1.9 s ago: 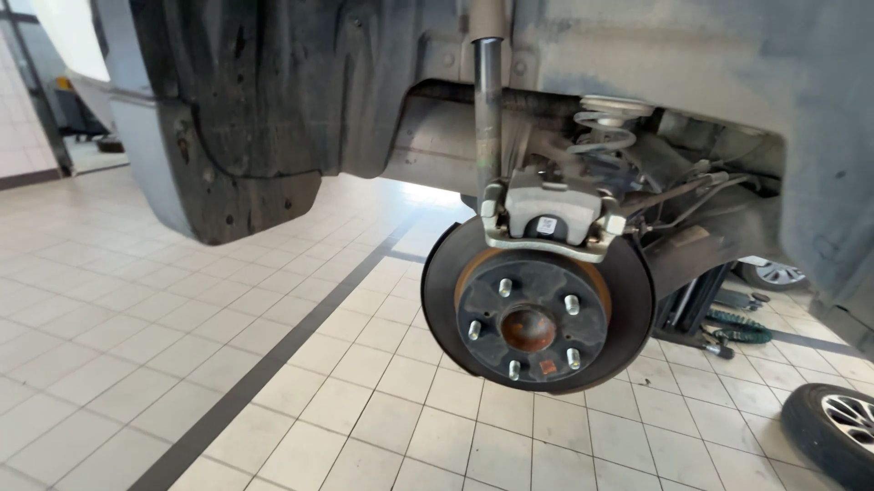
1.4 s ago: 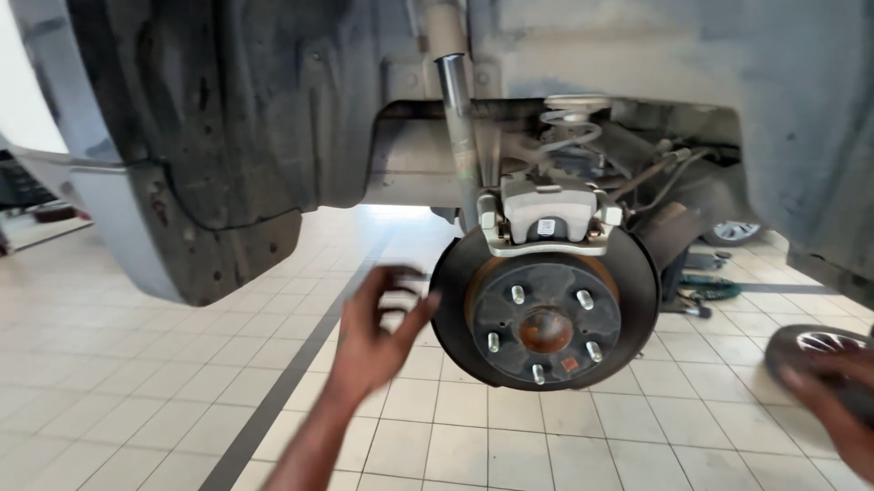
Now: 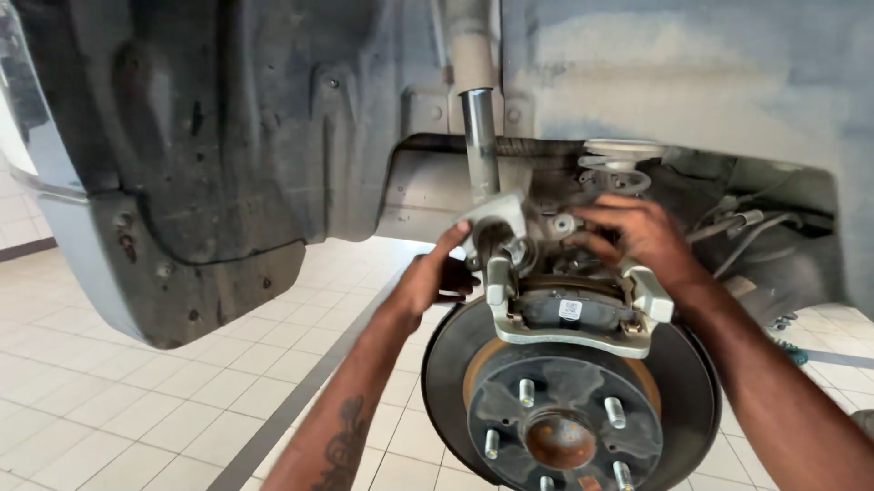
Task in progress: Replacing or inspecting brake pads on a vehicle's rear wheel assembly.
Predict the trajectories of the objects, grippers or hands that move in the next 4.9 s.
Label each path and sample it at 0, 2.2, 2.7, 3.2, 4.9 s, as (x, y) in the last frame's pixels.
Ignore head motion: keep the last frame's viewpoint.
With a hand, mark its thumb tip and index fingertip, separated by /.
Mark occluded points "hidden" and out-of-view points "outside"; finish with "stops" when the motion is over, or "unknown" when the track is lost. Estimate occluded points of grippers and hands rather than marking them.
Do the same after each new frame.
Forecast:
dark frayed rag: hidden hidden (784, 303) (657, 302) (605, 239)

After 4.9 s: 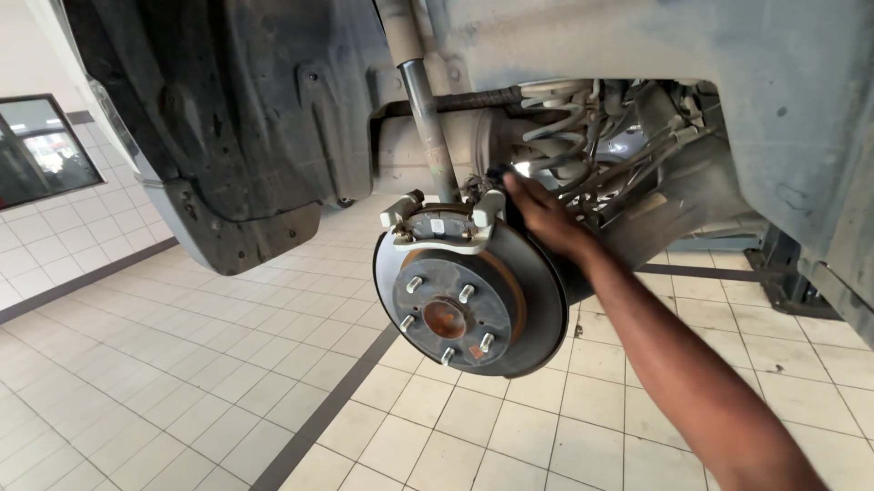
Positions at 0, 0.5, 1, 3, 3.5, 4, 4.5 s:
dark frayed rag: (500, 180) (501, 202) (590, 127) hidden (415, 125) (448, 133) (434, 145)
right hand: (507, 180)/(500, 181) (522, 160)/(527, 186) (605, 101)/(609, 103) (450, 178)/(466, 183) (402, 127)/(435, 133) (434, 170)/(449, 170) (424, 174)/(458, 160)

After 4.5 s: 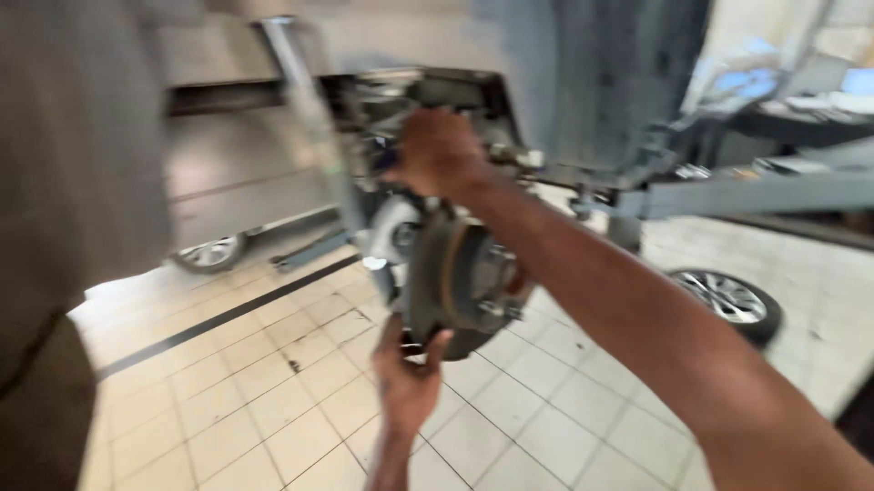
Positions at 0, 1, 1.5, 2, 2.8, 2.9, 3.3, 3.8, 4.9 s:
dark brake pad with white label: (512, 199) (512, 199) (512, 199) (512, 199) (507, 191) (506, 190) (513, 189) (508, 188) (568, 160)
dark frayed rag: (391, 147) (515, 63) hidden hidden hidden hidden hidden hidden (563, 197)
left hand: (450, 330)/(427, 316) (356, 468)/(343, 459) (374, 432)/(354, 422) (389, 422)/(368, 407) (464, 175)/(432, 193) (471, 173)/(441, 191) (477, 173)/(440, 193) (481, 170)/(444, 185) (481, 168)/(445, 181)
right hand: (386, 182)/(429, 159) (508, 66)/(529, 43) (476, 170)/(478, 159) (460, 163)/(466, 157) (518, 243)/(500, 174) (517, 249)/(504, 171) (518, 247)/(511, 173) (516, 248)/(504, 170) (554, 180)/(570, 152)

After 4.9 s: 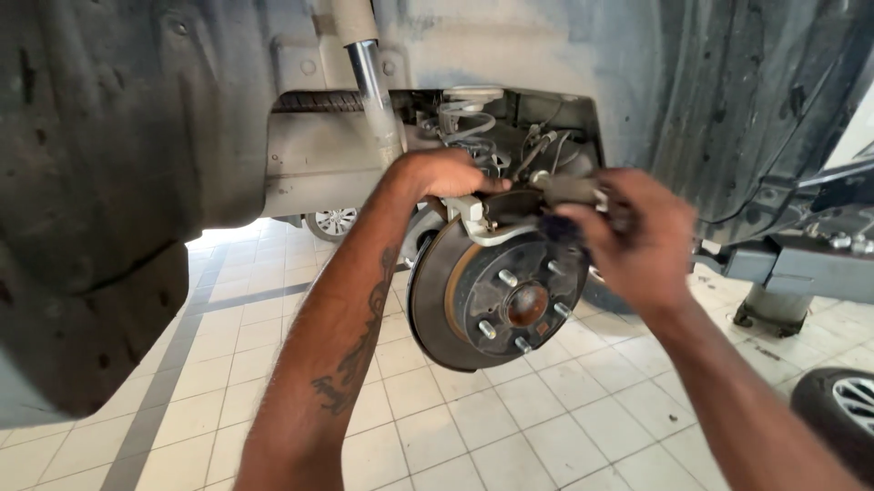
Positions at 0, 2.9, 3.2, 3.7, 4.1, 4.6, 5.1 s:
dark brake pad with white label: (580, 194) outside outside outside outside outside outside
dark frayed rag: (567, 235) hidden outside outside outside outside outside
left hand: (511, 189)/(483, 196) outside outside outside outside outside outside
right hand: (560, 214)/(583, 185) outside outside outside outside outside outside

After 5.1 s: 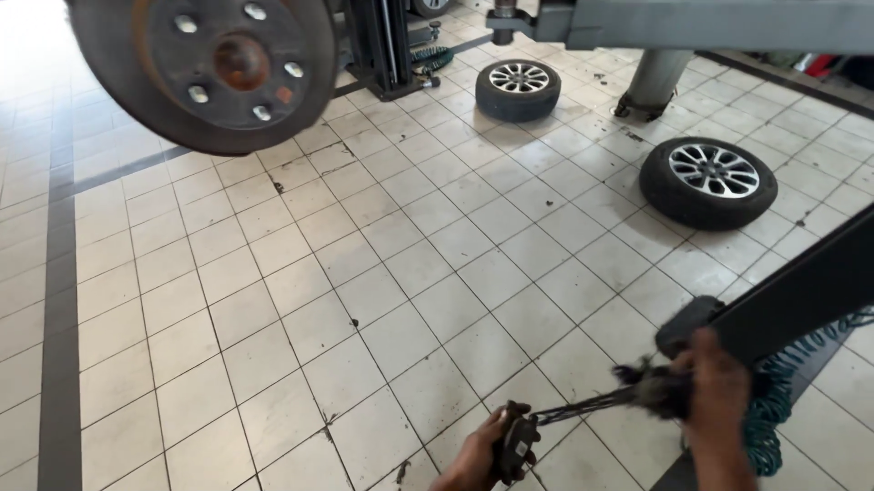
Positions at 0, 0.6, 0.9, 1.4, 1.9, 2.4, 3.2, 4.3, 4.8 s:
dark brake pad with white label: (519, 446) (509, 437) (502, 452) (431, 406) (492, 407) (498, 409) (499, 375) (619, 417) (597, 387)
dark brake pad: (504, 441) (494, 431) (467, 419) (420, 399) (478, 407) (481, 409) (489, 378) (596, 399) (580, 382)
dark frayed rag: (658, 390) (720, 431) (712, 444) (707, 458) (510, 465) (546, 430) (502, 439) (585, 457) (575, 439)
left hand: (497, 419)/(523, 415) (486, 404)/(516, 399) (494, 415)/(519, 412) (429, 385)/(447, 366) (465, 384)/(491, 380) (469, 384)/(502, 382) (485, 369)/(489, 344) (608, 389)/(609, 375) (590, 371)/(590, 355)
right hand: (698, 338)/(678, 361) (794, 386)/(759, 393) (729, 412)/(717, 392) (688, 422)/(691, 430) (488, 434)/(501, 399) (530, 412)/(525, 372) (503, 388)/(509, 364) (620, 422)/(621, 411) (614, 407)/(618, 396)

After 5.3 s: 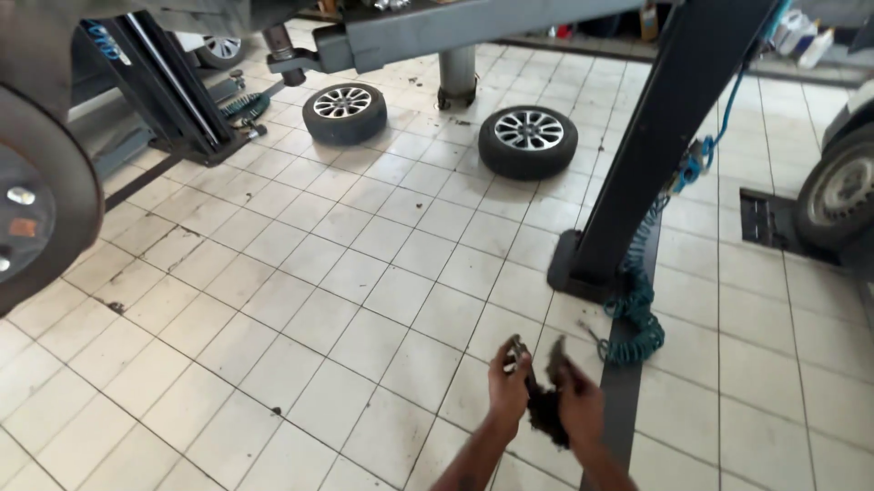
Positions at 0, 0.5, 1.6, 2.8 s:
dark brake pad with white label: (557, 363) (506, 381) (475, 400) (450, 427)
dark brake pad: (520, 363) (495, 382) (467, 403) (441, 425)
dark frayed rag: (548, 413) (546, 446) (483, 432) (473, 439)
left hand: (531, 354)/(522, 338) (488, 364)/(511, 361) (452, 399)/(480, 393) (435, 411)/(461, 396)
right hand: (549, 370)/(544, 359) (525, 388)/(531, 370) (480, 419)/(481, 416) (473, 446)/(456, 418)

